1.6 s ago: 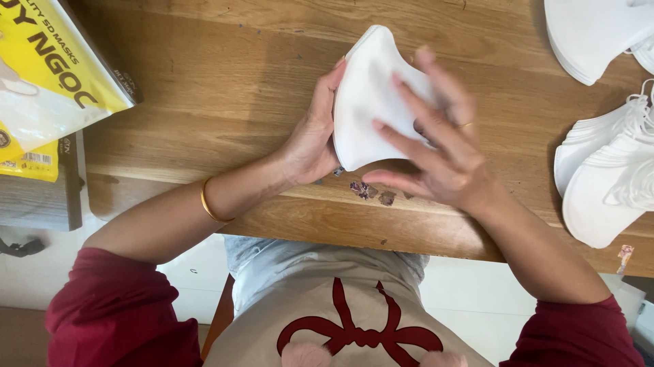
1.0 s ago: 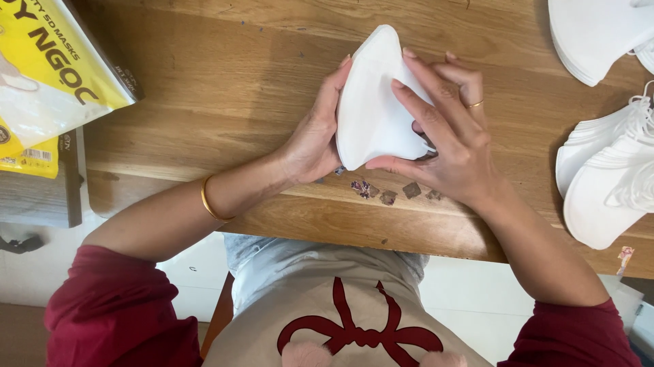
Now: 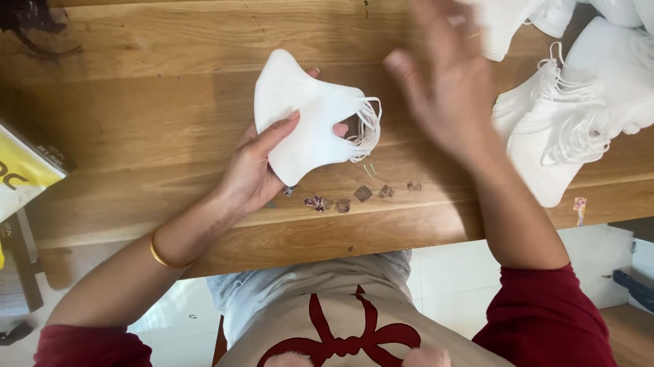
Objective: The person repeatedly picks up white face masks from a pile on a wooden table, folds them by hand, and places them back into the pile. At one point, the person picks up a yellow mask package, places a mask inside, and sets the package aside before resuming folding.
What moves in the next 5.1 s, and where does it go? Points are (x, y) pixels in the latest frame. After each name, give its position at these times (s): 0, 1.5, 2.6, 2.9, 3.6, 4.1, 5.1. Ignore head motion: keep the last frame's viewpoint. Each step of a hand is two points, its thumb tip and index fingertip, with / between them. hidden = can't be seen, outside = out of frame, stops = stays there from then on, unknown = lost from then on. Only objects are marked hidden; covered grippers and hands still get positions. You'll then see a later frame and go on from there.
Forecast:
stack of white face masks: (305, 117) (311, 120) (295, 114) (296, 113) (304, 132) (306, 141) (311, 98)
left hand: (299, 114)/(311, 74) (292, 109)/(316, 77) (255, 91)/(318, 82) (256, 89)/(311, 84) (271, 91)/(324, 109) (273, 102)/(327, 121) (301, 106)/(330, 90)
right hand: (395, 55)/outside (522, 27)/(495, 0) (306, 153)/(288, 141) (301, 172)/(289, 140) (305, 177)/(296, 112) (311, 177)/(305, 113) (333, 155)/(325, 82)

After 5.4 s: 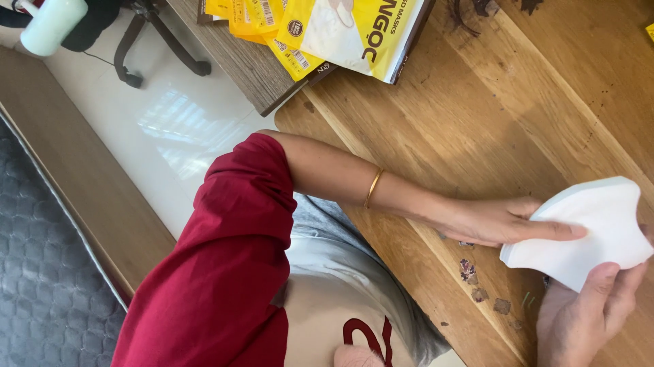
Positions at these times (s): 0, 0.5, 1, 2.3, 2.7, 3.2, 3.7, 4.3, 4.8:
stack of white face masks: (582, 229) (586, 240) (577, 233) (646, 240) (644, 261) (625, 264) (632, 266) (635, 261) (643, 257)
yellow mask package: (353, 31) (353, 31) (353, 31) (513, 284) (500, 249) (495, 240) (495, 237) (500, 245) (511, 260)
left hand: (577, 235)/(589, 253) (575, 252)/(583, 227) (534, 107)/(560, 80) (594, 225)/(582, 249) (560, 223)/(557, 218) (516, 222)/(565, 208) (511, 225)/(571, 214) (533, 212)/(560, 213) (585, 252)/(560, 258)
right hand: (614, 267)/(642, 231) (577, 254)/(586, 227) (578, 247)/(590, 224) (626, 261)/(618, 223) outside (652, 280)/(642, 264) (649, 277)/outside (644, 270)/outside (650, 274)/(645, 261)

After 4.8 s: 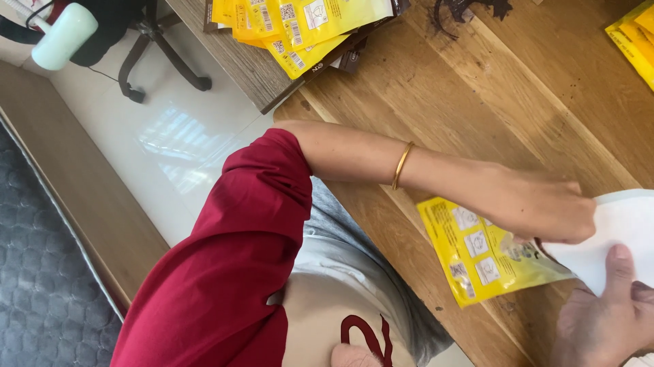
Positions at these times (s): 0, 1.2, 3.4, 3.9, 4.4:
stack of white face masks: (615, 236) (602, 243) hidden hidden hidden
yellow mask package: (496, 247) (499, 198) (541, 224) (516, 234) (531, 249)
left hand: (561, 233)/(541, 242) (515, 298)/(634, 220) (526, 309)/(646, 332) (619, 347)/outside (607, 249)/(556, 226)
right hand: (621, 251)/(617, 241) (588, 241)/(618, 218) unknown

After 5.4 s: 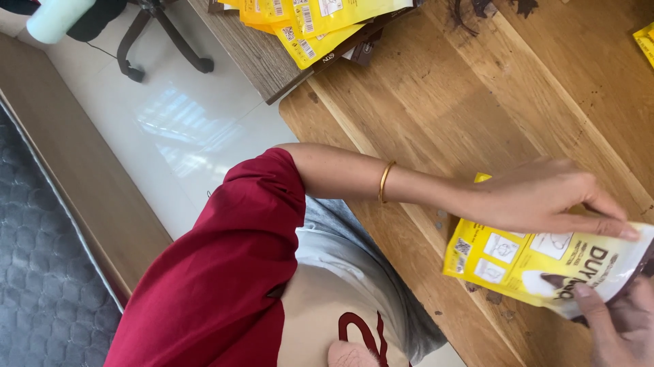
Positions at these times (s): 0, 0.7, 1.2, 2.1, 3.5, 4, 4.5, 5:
yellow mask package: (547, 255) (553, 254) (552, 264) (521, 288) (531, 254) (557, 244) (584, 257) (566, 264)
left hand: (625, 235)/(628, 247) (623, 224)/(608, 242) (625, 235)/(605, 239) (596, 269)/(573, 261) (624, 213)/(609, 220) (634, 193)/(619, 196) (605, 210)/(598, 208) (604, 245)/(592, 239)
right hand: (579, 284)/(603, 263) (615, 271)/(609, 278) (613, 266)/(626, 283) (593, 270)/(608, 268) (587, 268)/(596, 255) (593, 276)/(596, 292) (628, 272)/(634, 274) (608, 264)/(628, 261)

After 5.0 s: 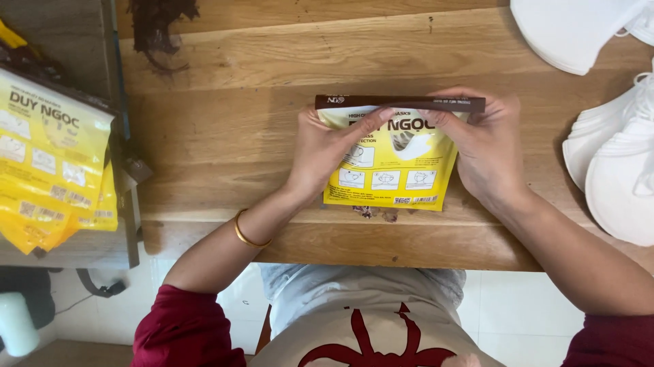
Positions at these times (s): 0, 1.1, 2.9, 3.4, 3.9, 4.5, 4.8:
yellow mask package: (393, 151) (445, 93) hidden hidden hidden hidden hidden
thin stack of white face masks: hidden hidden (514, 37) (499, 49) (355, 107) (347, 125) (353, 126)
large pile of white face masks: (615, 161) (615, 161) (615, 161) (615, 161) (615, 161) (643, 143) (549, 67)
left hand: (386, 118)/(383, 118) (394, 117)/(397, 93) unknown
right hand: (421, 114)/(428, 98) (534, 41)/(522, 60) unknown

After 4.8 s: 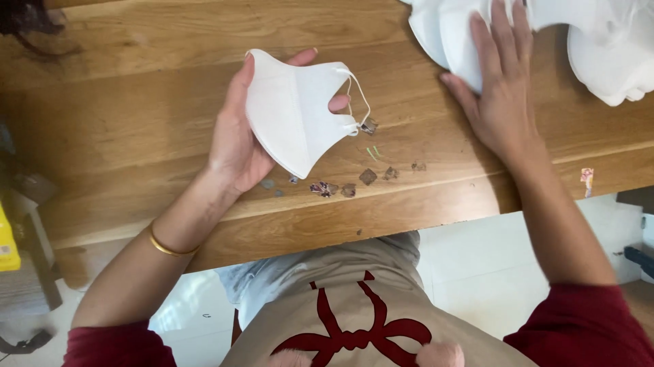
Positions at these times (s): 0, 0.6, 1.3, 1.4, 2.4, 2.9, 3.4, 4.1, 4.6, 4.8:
thin stack of white face masks: (296, 110) (315, 112) (309, 101) (307, 100) (309, 99) (310, 96) (322, 98) (318, 91) (314, 84) (310, 85)
large pile of white face masks: (475, 33) (498, 20) stops
left hand: (249, 56)/(317, 53) (274, 77)/(323, 67) (262, 66)/(319, 58) (253, 60)/(319, 60) (250, 59)/(326, 62) (235, 56)/(321, 58) (255, 68)/(305, 63) (243, 67)/(312, 48) (253, 73)/(305, 45) (256, 71)/(304, 45)
right hand: (445, 72)/(477, 18) outside outside/(418, 3) outside/(426, 7) unknown

